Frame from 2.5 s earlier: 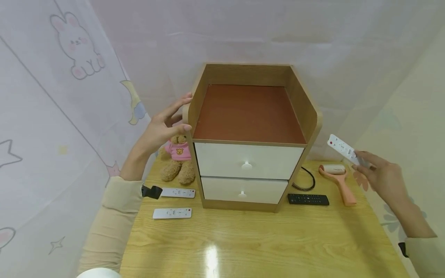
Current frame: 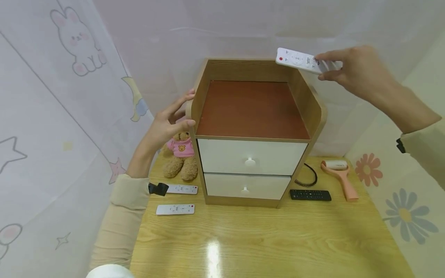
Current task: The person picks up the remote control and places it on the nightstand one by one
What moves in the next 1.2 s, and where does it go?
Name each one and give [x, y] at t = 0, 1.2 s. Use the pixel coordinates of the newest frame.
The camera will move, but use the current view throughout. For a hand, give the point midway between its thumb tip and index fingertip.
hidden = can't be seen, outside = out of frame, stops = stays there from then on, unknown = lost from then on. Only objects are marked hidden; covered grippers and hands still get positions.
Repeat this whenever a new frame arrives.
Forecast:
white remote control: [302, 62] [257, 80]
right hand: [312, 69] [267, 81]

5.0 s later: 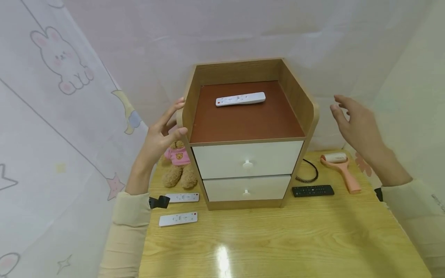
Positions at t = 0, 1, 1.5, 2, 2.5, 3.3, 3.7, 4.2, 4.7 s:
right hand: [328, 102] [317, 183] [314, 188] [313, 191] [315, 191] [315, 192] [317, 196] [319, 198] [324, 193]

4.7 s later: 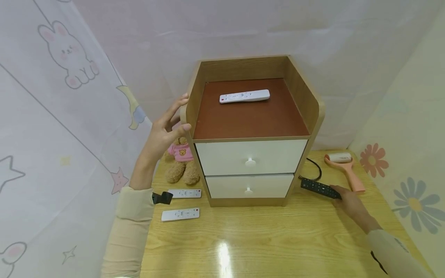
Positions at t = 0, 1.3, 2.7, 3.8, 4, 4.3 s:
black remote control: [321, 188] [347, 149] [372, 99] [329, 73] [315, 70] [295, 73]
right hand: [327, 193] [353, 156] [385, 106] [342, 79] [328, 75] [308, 76]

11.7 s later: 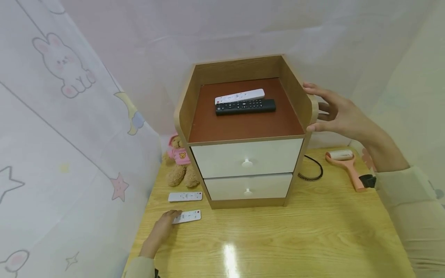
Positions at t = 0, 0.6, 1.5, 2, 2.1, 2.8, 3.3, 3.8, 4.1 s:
white remote control: hidden [185, 220] [192, 218] [200, 211] [202, 210] [203, 194] [205, 180] [213, 160] [220, 148]

